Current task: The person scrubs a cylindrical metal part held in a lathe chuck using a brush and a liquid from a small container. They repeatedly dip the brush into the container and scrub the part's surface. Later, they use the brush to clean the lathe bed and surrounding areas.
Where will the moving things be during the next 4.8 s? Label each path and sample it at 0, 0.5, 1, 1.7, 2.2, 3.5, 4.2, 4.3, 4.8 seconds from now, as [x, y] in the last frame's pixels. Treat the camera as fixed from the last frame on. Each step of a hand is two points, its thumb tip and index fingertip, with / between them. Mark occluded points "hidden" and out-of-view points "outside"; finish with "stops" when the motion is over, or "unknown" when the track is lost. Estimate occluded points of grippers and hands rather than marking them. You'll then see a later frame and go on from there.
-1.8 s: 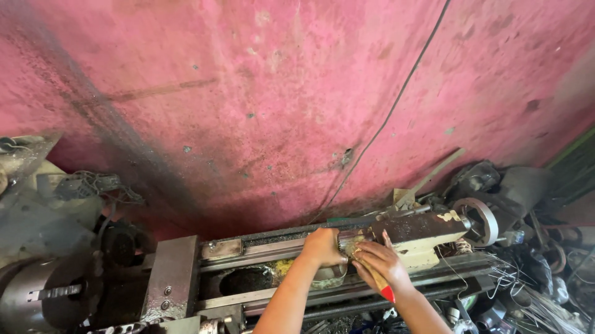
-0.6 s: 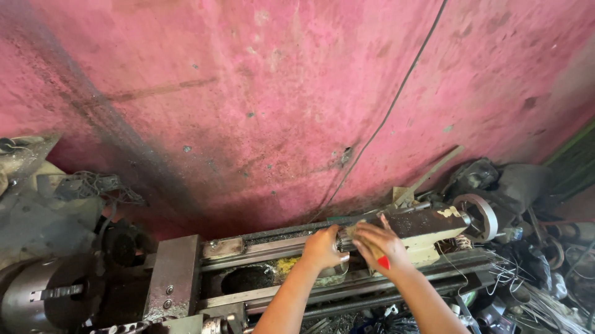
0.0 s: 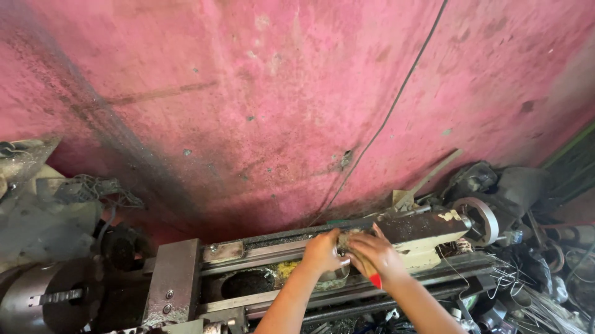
wooden paintbrush with red tip: [363, 260] [378, 277] [365, 257] [380, 256] [377, 255] [377, 258] [375, 223] [374, 222] [375, 228]
left hand: [350, 258]/[343, 241] [347, 263]/[344, 231] [351, 257]/[344, 230] [352, 256]/[343, 229] [351, 257]/[343, 230] [350, 258]/[341, 230] [349, 258]/[342, 232] [349, 259]/[342, 233] [349, 258]/[338, 238]
right hand: [349, 256]/[347, 246] [361, 272]/[362, 260] [355, 272]/[351, 240] [366, 250]/[367, 240] [365, 247]/[365, 241] [366, 253]/[365, 248] [361, 225]/[364, 219] [360, 224]/[363, 219] [361, 226]/[364, 223]

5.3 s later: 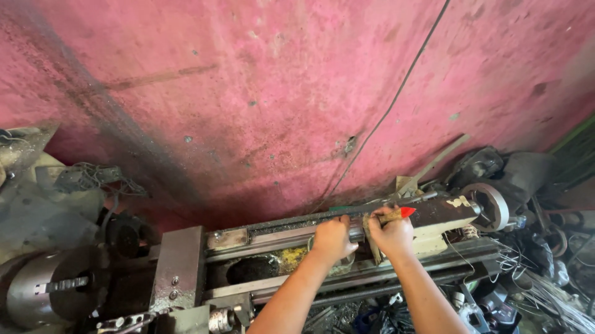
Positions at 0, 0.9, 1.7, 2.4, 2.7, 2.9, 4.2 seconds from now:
wooden paintbrush with red tip: [388, 217] [394, 220] [377, 270] [397, 241] [382, 244] [380, 252] [376, 273]
left hand: [356, 244]/[344, 227] [359, 245]/[346, 228] [350, 244]/[348, 224] [342, 240]/[347, 220] [358, 242]/[347, 223] [350, 241]/[350, 221] [353, 250]/[346, 225]
right hand: [374, 217]/[376, 215] [374, 216]/[373, 214] [362, 262]/[362, 250] [378, 239]/[377, 228] [362, 243]/[367, 225] [361, 250]/[362, 237] [362, 267]/[364, 255]

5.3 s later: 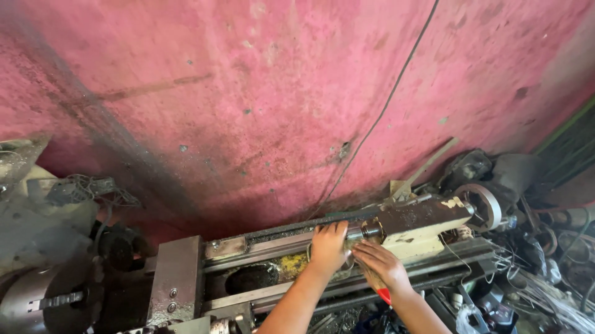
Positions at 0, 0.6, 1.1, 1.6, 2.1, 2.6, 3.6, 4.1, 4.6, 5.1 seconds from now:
wooden paintbrush with red tip: [371, 274] [370, 275] [374, 264] [371, 269] [376, 264] [376, 267] [383, 267] [383, 267] [377, 274] [375, 269]
left hand: [348, 248]/[347, 226] [346, 245]/[346, 227] [352, 244]/[346, 226] [350, 239]/[347, 226] [351, 249]/[345, 225] [352, 251]/[345, 226] [356, 251]/[345, 222] [359, 255]/[352, 218] [352, 249]/[346, 226] [350, 247]/[348, 226]
right hand: [362, 263]/[354, 251] [360, 264]/[352, 254] [361, 258]/[356, 243] [357, 257]/[353, 247] [365, 254]/[363, 242] [367, 257]/[363, 245] [375, 253]/[372, 241] [374, 255]/[370, 244] [367, 258]/[361, 247] [360, 258]/[358, 249]

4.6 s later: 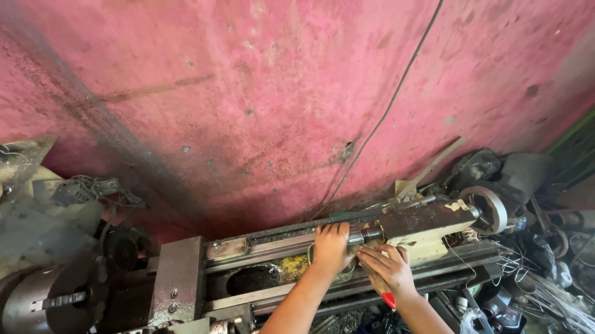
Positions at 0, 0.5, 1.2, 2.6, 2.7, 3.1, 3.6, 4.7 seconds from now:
left hand: [352, 252]/[347, 229] [350, 251]/[348, 229] [348, 251]/[347, 233] [354, 259]/[351, 245] [358, 258]/[347, 233] [343, 252]/[347, 228] stops

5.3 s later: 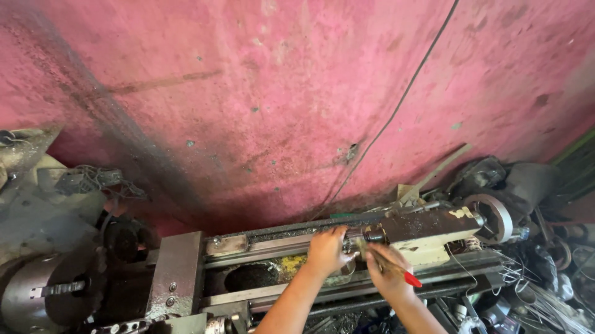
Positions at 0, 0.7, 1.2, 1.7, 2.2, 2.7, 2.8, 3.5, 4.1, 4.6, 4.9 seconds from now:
wooden paintbrush with red tip: [390, 263] [372, 260] [377, 262] [380, 259] [395, 256] [366, 285] [368, 288] [394, 256] [384, 269] [375, 273] [389, 271]
left hand: [347, 251]/[347, 229] [348, 249]/[348, 234] [353, 249]/[347, 231] [355, 254]/[346, 227] [361, 261]/[354, 222] [350, 256]/[350, 230] [344, 254]/[349, 231] [346, 257]/[348, 235] [346, 257]/[349, 233] [350, 252]/[350, 235] [355, 257]/[349, 231]
right hand: [366, 257]/[369, 248] [354, 257]/[356, 246] [358, 254]/[357, 246] [365, 253]/[363, 244] [377, 250]/[383, 240] [366, 265]/[353, 258] [360, 271]/[355, 261] [373, 251]/[375, 242] [371, 262]/[368, 253] [362, 268]/[361, 258] [377, 263]/[379, 252]

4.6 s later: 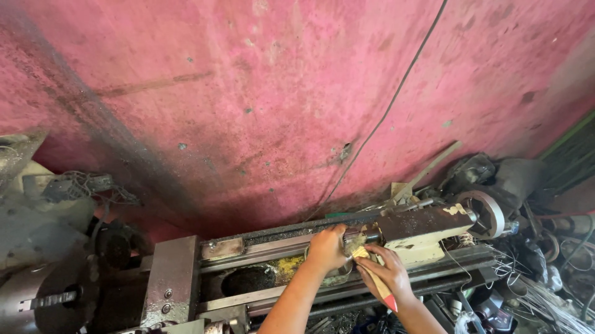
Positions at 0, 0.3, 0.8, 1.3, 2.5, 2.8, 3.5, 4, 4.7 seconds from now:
wooden paintbrush with red tip: [373, 274] [387, 271] [383, 273] [381, 271] [379, 277] stops
left hand: [347, 253]/[347, 236] [352, 257]/[345, 232] [351, 258]/[344, 238] [355, 256]/[347, 242] [351, 257]/[346, 244] [348, 255]/[345, 246] [347, 260]/[345, 249] [352, 257]/[352, 226] [348, 255]/[344, 238]
right hand: [360, 268]/[358, 259] [374, 263]/[376, 253] [369, 264]/[372, 254] [367, 264]/[370, 252] [364, 263]/[364, 255] [356, 267]/[357, 258] [359, 264]/[357, 258] stops

